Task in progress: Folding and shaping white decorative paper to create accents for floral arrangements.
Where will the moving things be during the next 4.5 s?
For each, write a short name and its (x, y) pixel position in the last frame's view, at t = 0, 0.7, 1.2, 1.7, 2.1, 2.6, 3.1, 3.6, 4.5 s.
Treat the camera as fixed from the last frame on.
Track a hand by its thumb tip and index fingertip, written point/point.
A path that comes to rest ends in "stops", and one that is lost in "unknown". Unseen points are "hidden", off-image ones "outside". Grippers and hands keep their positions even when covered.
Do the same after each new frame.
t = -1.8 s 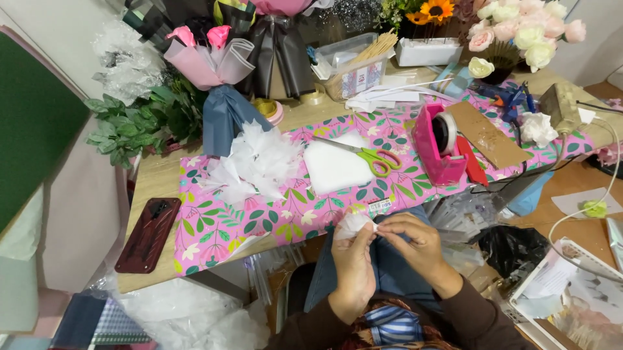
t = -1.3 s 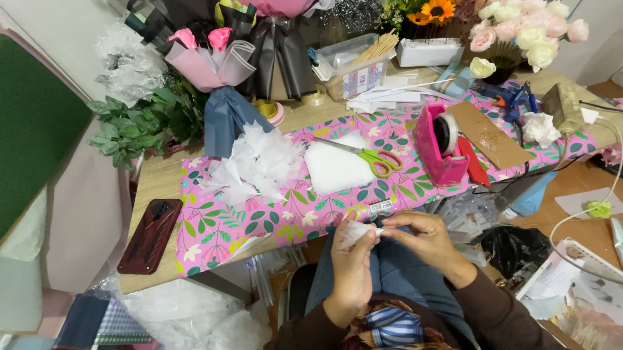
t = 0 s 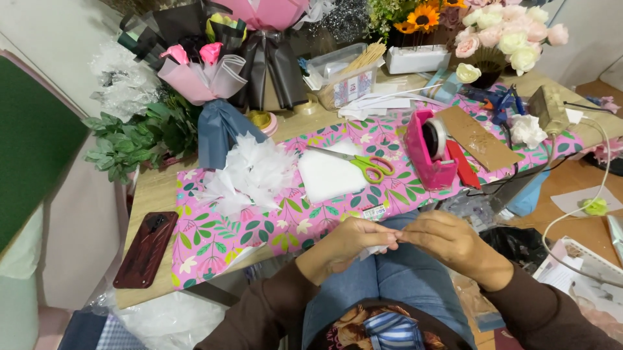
white translucent paper piece: (373, 250) (394, 242) (416, 214) (427, 182) (437, 190) (436, 188) (439, 185) (439, 185) (425, 186)
left hand: (396, 240)/(400, 232) (410, 231)/(414, 225) (427, 215)/(433, 214) (431, 182)/(436, 180) (438, 189)/(441, 187) (438, 188)/(439, 187) (441, 186)/(442, 184) (442, 187)/(442, 184) (427, 186)/(432, 182)
right hand: (403, 235)/(398, 236) (426, 228)/(418, 227) (437, 213)/(436, 212) (453, 154)/(453, 161) (443, 147)/(446, 158) (438, 147)/(447, 152) (451, 151)/(448, 151) (454, 166)/(454, 171) (472, 195)/(472, 193)

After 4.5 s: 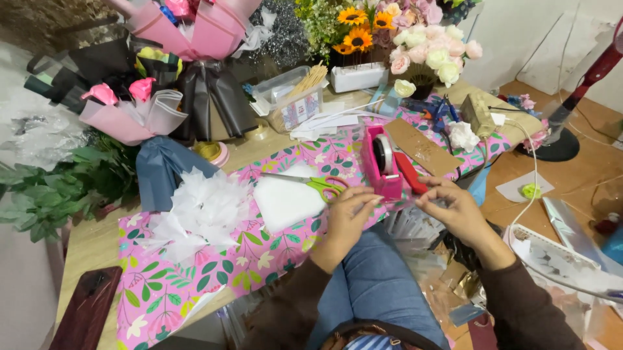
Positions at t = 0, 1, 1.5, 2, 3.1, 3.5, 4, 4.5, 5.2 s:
white translucent paper piece: (375, 201) (353, 257) (354, 258) (353, 263) (368, 261) (368, 260) (357, 274) (375, 267) (371, 260)
left hand: (377, 201)/(380, 196) (357, 254)/(359, 247) (358, 258)/(362, 252) (358, 259)/(361, 253) (363, 261)/(367, 265) (366, 262)/(366, 263) (372, 269)/(374, 270) (372, 266)/(372, 270) (371, 262)/(371, 265)
right hand: (417, 204)/(417, 202) (361, 255)/(364, 254) (363, 257)/(366, 254) (367, 255)/(360, 255) (376, 266)/(369, 258) (376, 257)/(371, 255) (398, 270)/(379, 271) (383, 270)/(375, 263) (372, 252)/(384, 256)

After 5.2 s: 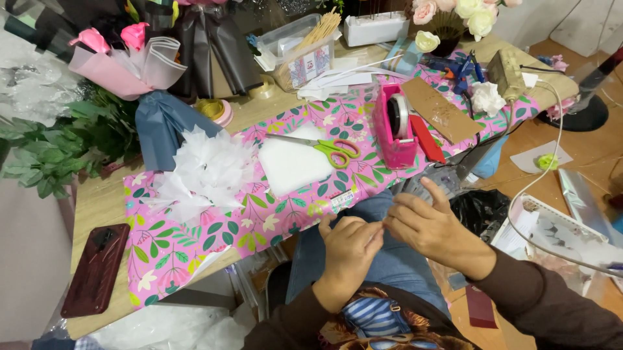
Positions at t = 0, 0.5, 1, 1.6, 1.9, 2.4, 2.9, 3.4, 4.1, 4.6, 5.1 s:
white translucent paper piece: (381, 226) (375, 228) (374, 230) (364, 234) (364, 236) (368, 244) (353, 233) (353, 238) (370, 236) (370, 250) (366, 248)
left hand: (380, 227)/(380, 230) (370, 225)/(372, 232) (369, 225)/(378, 234) (376, 233)/(377, 229) (374, 234)/(373, 233) (371, 232)/(377, 236) (362, 228)/(365, 231) (365, 230)/(368, 233) (367, 236)/(370, 242) (376, 246)/(377, 243) (377, 246)/(379, 245)
right hand: (383, 218)/(395, 222) (385, 233)/(382, 235) (383, 233)/(377, 230) (384, 231)/(376, 228) (384, 235)/(375, 221) (393, 233)/(379, 235) (379, 230)/(377, 215) (370, 226)/(375, 227) (377, 239)/(372, 234) (383, 241)/(377, 240) (385, 245)/(382, 240)

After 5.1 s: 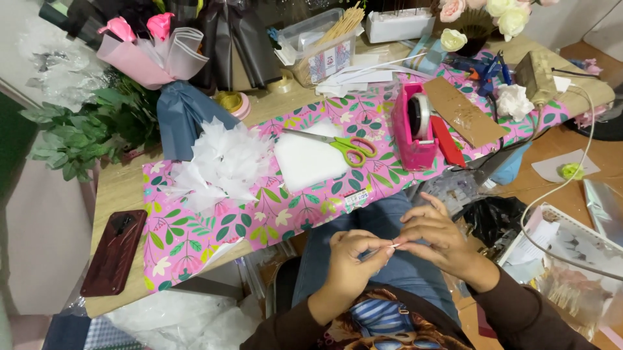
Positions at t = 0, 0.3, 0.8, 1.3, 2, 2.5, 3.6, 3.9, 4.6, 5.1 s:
white translucent paper piece: (380, 250) (374, 253) (376, 270) (361, 239) (355, 230) (365, 213) (354, 237) (339, 233) (324, 229) (268, 208)
left hand: (391, 249)/(393, 248) (395, 247)/(393, 244) (394, 249)/(398, 249) (380, 231)/(380, 226) (377, 222)/(380, 224) (369, 227)/(368, 227) (358, 258)/(354, 246) (337, 246)/(333, 248) (329, 240)/(321, 245) (285, 220)/(281, 225)
right hand: (399, 248)/(397, 243) (400, 247)/(397, 241) (404, 251)/(398, 247) (386, 233)/(383, 234) (389, 236)/(385, 232) (373, 227)/(370, 227) (367, 245)/(365, 243) (357, 246)/(350, 222) (344, 223)/(340, 221) (350, 168)/(345, 168)

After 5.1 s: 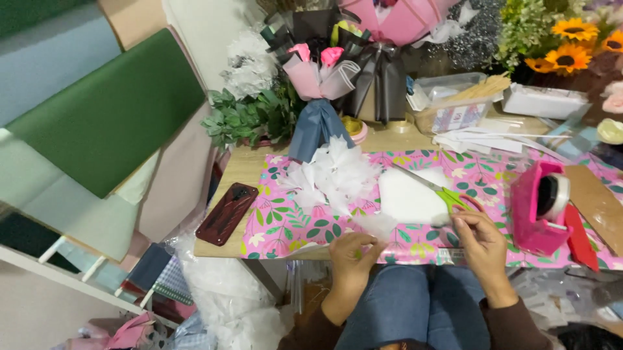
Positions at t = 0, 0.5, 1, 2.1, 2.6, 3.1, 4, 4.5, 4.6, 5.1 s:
white translucent paper piece: hidden hidden (414, 199) (377, 208) (399, 232) (425, 276) (436, 270) (427, 257) (423, 256) (428, 263)
left hand: (387, 242)/(380, 245) (339, 162)/(326, 154) (415, 222)/(415, 208) (367, 209)/(361, 196) (388, 232)/(403, 229) (416, 277)/(425, 258) (394, 265)/(422, 261) (428, 267)/(420, 248) (424, 267)/(417, 250) (424, 268)/(420, 256)
right hand: (459, 219)/(454, 218) (465, 221)/(459, 224) (463, 213)/(468, 204) (454, 215)/(450, 200) (422, 259)/(472, 215) (454, 303)/(445, 295) (460, 275)/(464, 270) (458, 282)/(481, 251) (438, 282)/(438, 269) (435, 281)/(436, 278)

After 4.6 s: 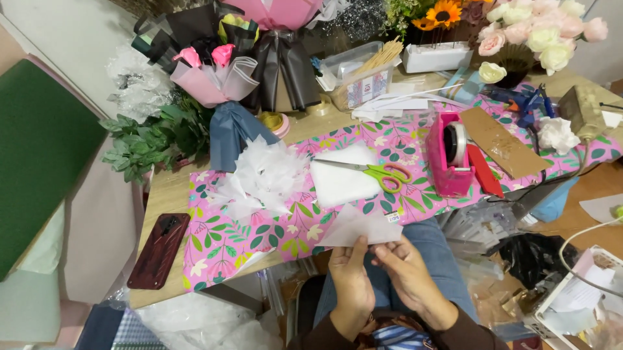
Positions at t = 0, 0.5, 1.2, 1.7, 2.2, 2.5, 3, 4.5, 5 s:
white translucent paper piece: (360, 227) (367, 232) (360, 239) (375, 246) (371, 247) (376, 247) (377, 250) (367, 240) (363, 249)
left hand: (362, 239)/(354, 224) (363, 239)/(358, 229) (370, 245)/(362, 234) (377, 258)/(375, 250) (373, 256)/(364, 236) (376, 255)/(366, 233) (373, 255)/(368, 243) (376, 272)/(362, 247) (373, 254)/(372, 253)
right hand: (378, 248)/(376, 235) (377, 247)/(377, 244) (378, 251)/(376, 250) (382, 255)/(381, 255) (383, 261)/(382, 261) (386, 256)/(386, 252) (384, 262)/(380, 256) (387, 254)/(386, 245) (385, 258)/(382, 252)

